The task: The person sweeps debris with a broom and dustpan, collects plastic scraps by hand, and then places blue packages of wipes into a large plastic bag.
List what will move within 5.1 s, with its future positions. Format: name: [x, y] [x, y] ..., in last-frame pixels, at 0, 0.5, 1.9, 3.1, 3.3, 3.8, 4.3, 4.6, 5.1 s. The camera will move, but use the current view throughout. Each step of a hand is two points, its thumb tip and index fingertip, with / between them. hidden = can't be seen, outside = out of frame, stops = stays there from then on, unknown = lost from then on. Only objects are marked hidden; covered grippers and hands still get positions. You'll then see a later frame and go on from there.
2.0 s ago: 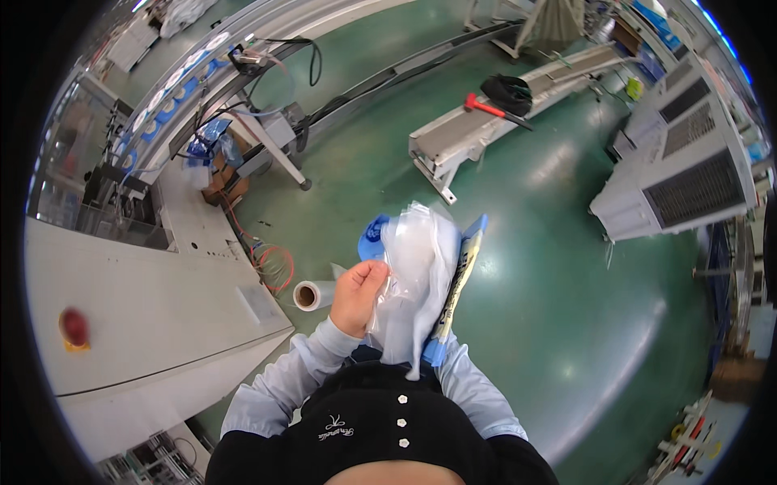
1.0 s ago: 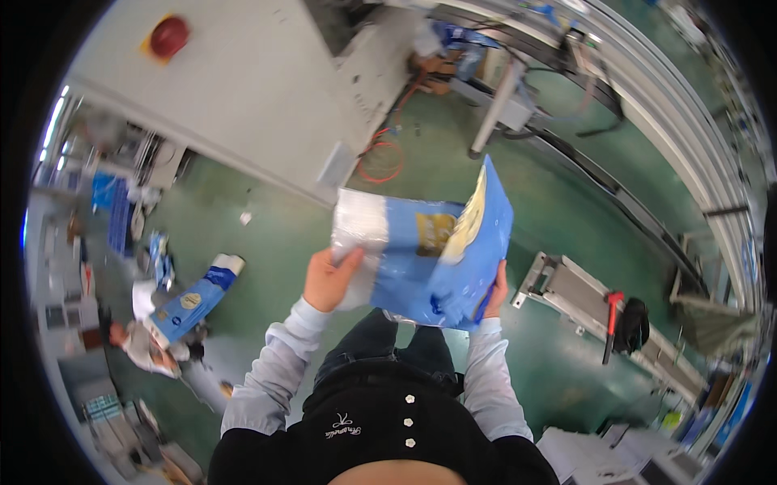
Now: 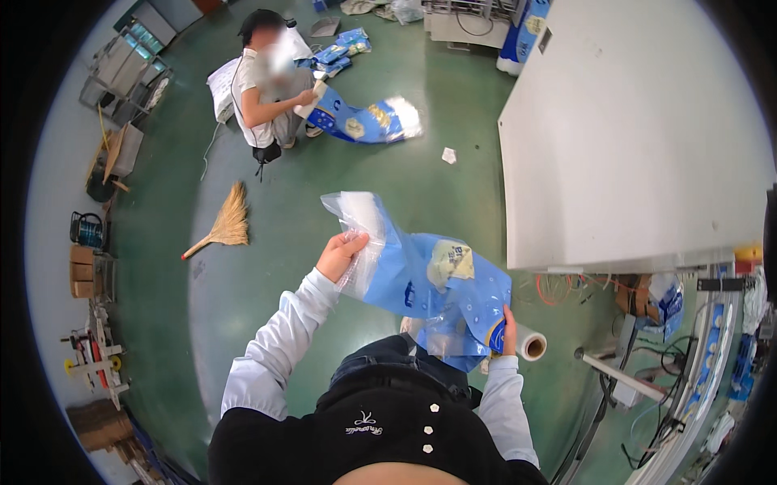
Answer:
blue plastic wrapper with white end: [401, 264] [368, 170] [332, 160] stops
blue printed plastic wrapper scrap: [467, 336] [472, 243] [452, 354] [580, 478] [608, 469] outside outside outside hidden
left hand: [364, 234]/[372, 238] [333, 126]/[341, 125] [442, 364]/[443, 366] [579, 478]/[575, 475] [604, 472]/[604, 467] outside outside outside outside
right hand: [505, 306]/[491, 302] [502, 236]/[491, 238] [420, 385]/[423, 385] [576, 480]/[581, 481] [593, 479]/[599, 478] outside outside outside outside

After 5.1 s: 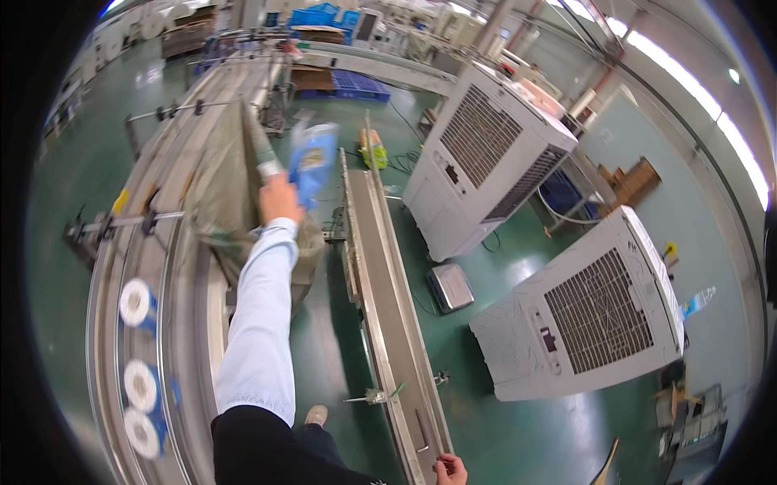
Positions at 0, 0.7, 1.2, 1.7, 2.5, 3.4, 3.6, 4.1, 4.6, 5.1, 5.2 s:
blue printed plastic wrapper scrap: [308, 164] [262, 244] hidden hidden hidden hidden hidden hidden hidden hidden hidden
left hand: [306, 204]/[296, 191] [276, 251]/[263, 241] [388, 429]/[384, 421] [424, 470]/[419, 464] outside outside outside [602, 477]/[596, 475] [628, 451]/[624, 449] [641, 437]/[639, 434] [642, 435]/[640, 432]
right hand: [440, 465]/[442, 459] [427, 481]/[430, 478] outside outside outside outside outside outside [617, 484]/outside [626, 443]/[625, 443] [624, 442]/[623, 442]

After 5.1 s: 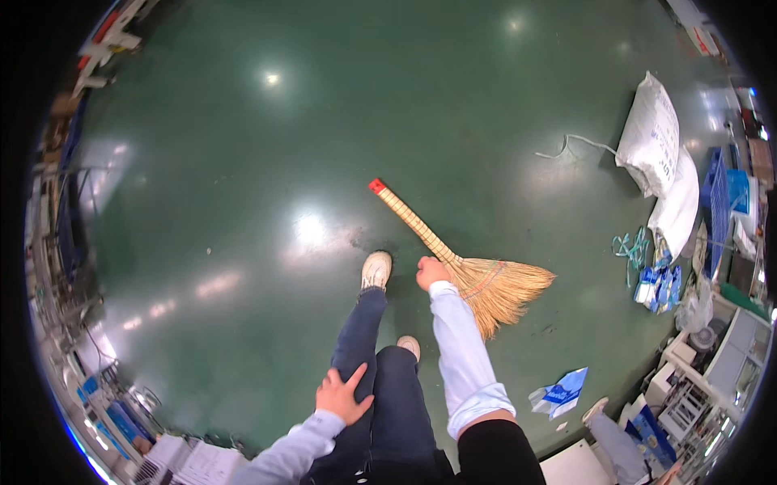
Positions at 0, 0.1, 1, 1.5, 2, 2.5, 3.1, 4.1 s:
straw broom with red-tipped handle: [471, 274] [471, 274] [529, 310] [663, 185] [694, 97] [714, 68] [732, 93] [744, 185]
left hand: [369, 400]/[362, 367] [363, 396]/[356, 363] [383, 300]/[379, 276] [522, 17]/[498, 21] outside unknown
right hand: [422, 272]/[420, 265] [416, 262]/[416, 254] [483, 296]/[488, 278] [640, 128]/[636, 119] [674, 55]/[671, 50] [696, 48]/[692, 46] [716, 75]/[716, 77] [739, 161]/[735, 161]

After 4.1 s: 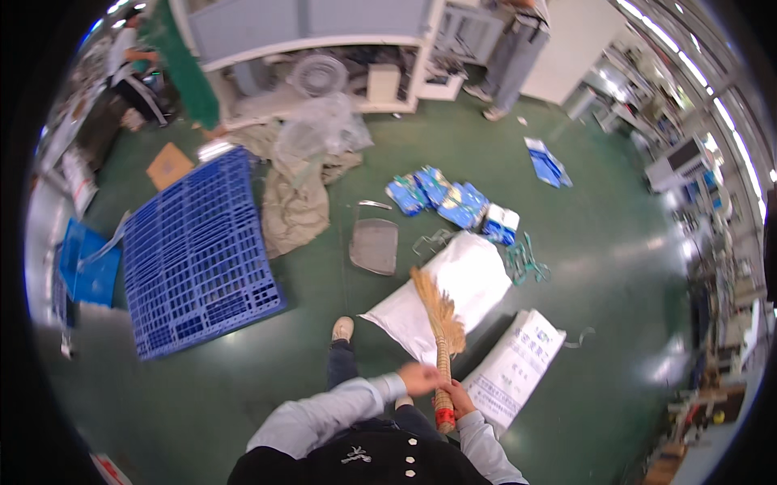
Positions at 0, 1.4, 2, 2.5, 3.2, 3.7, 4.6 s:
straw broom with red-tipped handle: [442, 336] outside outside outside outside outside outside
long-handled metal dustpan: [374, 245] [403, 341] [601, 454] [607, 476] [629, 482] outside outside
left hand: [445, 389]/[444, 383] [578, 326]/[552, 309] [662, 463]/[661, 457] [668, 472]/[669, 465] outside outside outside
right hand: [439, 384]/[440, 380] outside outside outside outside outside outside

